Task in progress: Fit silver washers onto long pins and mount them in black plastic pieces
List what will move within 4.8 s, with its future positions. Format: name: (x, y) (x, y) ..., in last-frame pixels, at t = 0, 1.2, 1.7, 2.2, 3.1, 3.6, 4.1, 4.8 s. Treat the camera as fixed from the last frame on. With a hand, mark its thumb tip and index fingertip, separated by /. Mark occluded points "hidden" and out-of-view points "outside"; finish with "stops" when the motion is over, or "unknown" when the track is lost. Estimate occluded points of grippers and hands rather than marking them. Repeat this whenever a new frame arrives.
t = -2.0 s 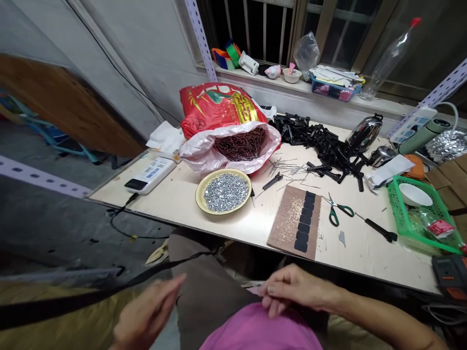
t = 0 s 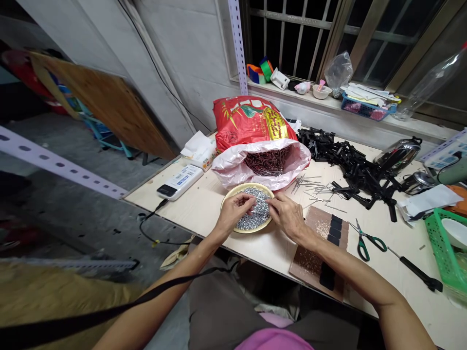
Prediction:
long pin with black plastic handle: (266, 201) (279, 204) stops
left hand: (259, 198)/(255, 200) (273, 201)/(267, 203) (275, 202)/(271, 202) (278, 202)/(273, 203) (277, 196)/(271, 207) stops
right hand: (269, 206)/(263, 203) (280, 210)/(277, 208) (280, 205)/(282, 206) (282, 206)/(282, 209) (284, 207)/(283, 210) (285, 205)/(283, 210) (280, 205)/(281, 208) (279, 207)/(277, 213)

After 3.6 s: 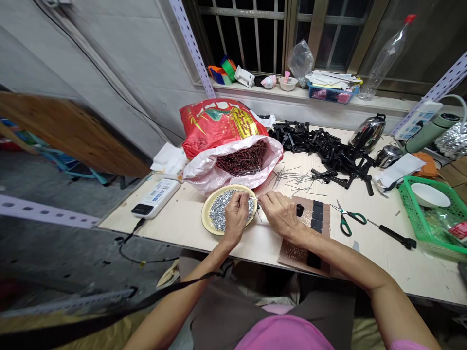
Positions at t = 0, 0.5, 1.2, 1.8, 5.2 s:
left hand: (247, 192)/(248, 202) (250, 193)/(249, 201) (250, 194)/(250, 202) (258, 197)/(254, 204) (245, 204)/(250, 208)

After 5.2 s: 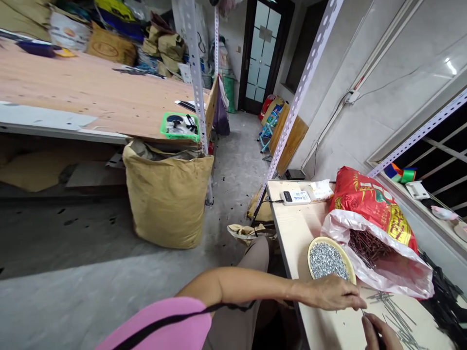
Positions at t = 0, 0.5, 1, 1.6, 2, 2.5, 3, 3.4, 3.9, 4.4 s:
left hand: (365, 311)/(362, 318) (293, 252)/(290, 268) outside outside outside outside outside outside outside outside

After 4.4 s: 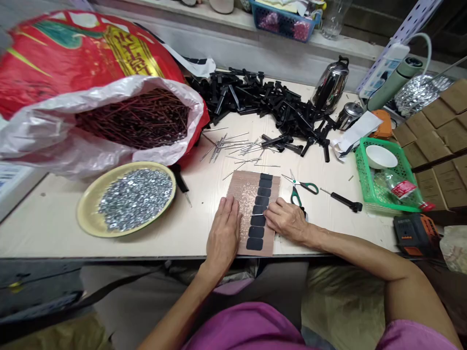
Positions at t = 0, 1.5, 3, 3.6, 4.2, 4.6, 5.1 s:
long pin with black plastic handle: (261, 215) (187, 193) (137, 174) (134, 176) (146, 179) (153, 179) (148, 179)
right hand: (268, 215)/(269, 221) (195, 195)/(189, 201) (149, 182)/(128, 175) (138, 181)/(135, 178) (142, 180)/(153, 181) (149, 181)/(162, 181) (145, 183)/(151, 185)

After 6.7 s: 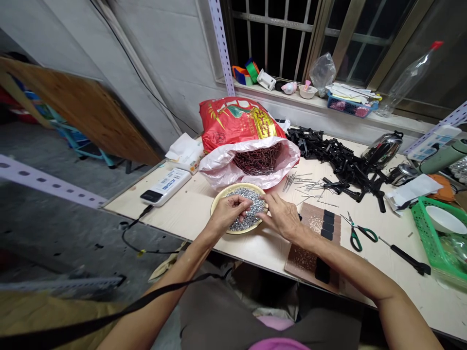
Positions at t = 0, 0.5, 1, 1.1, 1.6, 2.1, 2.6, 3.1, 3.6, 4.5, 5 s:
long pin with black plastic handle: (261, 199) (291, 208) (333, 221) (331, 231) (319, 269) (329, 234) (303, 322) (337, 215) hidden hidden hidden
bunch of black plastic pieces: hidden hidden hidden hidden hidden hidden hidden hidden hidden (315, 197) (304, 183)
left hand: (254, 202)/(247, 208) (217, 199)/(224, 210) (286, 327)/(297, 305) (300, 301)/(314, 280) (303, 266)/(314, 249) (303, 265)/(311, 246) (302, 274)/(312, 254) unknown
right hand: (258, 210)/(258, 202) (293, 210)/(288, 207) (340, 221)/(337, 222) (334, 239)/(330, 242) (330, 251)/(326, 257) (334, 236)/(332, 240) (297, 304)/(294, 318) (337, 218)/(327, 219) (326, 188)/(321, 191) (346, 198)/(342, 199) (344, 185)/(341, 183)

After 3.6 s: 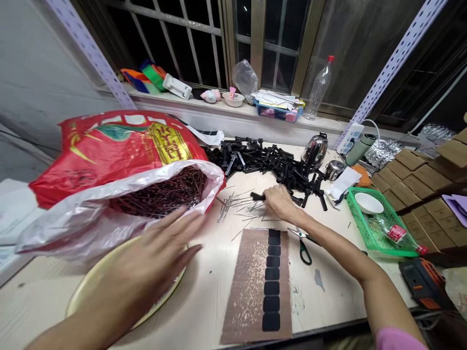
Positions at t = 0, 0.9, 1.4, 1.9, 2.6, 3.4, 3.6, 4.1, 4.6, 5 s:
bunch of black plastic pieces: hidden (251, 218) (235, 205) (215, 212) (240, 220) (251, 213) (242, 214) (225, 218) (209, 234) (210, 234)
black plastic piece: hidden hidden (282, 187) outside hidden hidden hidden hidden hidden hidden
black plastic piece: hidden hidden hidden hidden (319, 199) (323, 198) (323, 199) (235, 215) hidden hidden
long metal pin: hidden hidden hidden hidden hidden hidden hidden hidden (267, 198) (243, 203)
left hand: (206, 245)/(226, 216) (242, 220)/(255, 212) (249, 206)/(247, 214) (230, 217)/(230, 221) (257, 227)/(256, 228) (260, 220)/(260, 213) (257, 217)/(255, 210) (246, 231)/(243, 219) (232, 242)/(227, 232) (226, 239)/(215, 233)
right hand: (265, 202)/(262, 205) (288, 205)/(286, 207) (287, 191)/(284, 189) outside (300, 203)/(299, 199) (321, 205)/(320, 200) (322, 203)/(321, 202) (238, 236)/(232, 231) (280, 202)/(274, 203) (254, 200)/(248, 203)

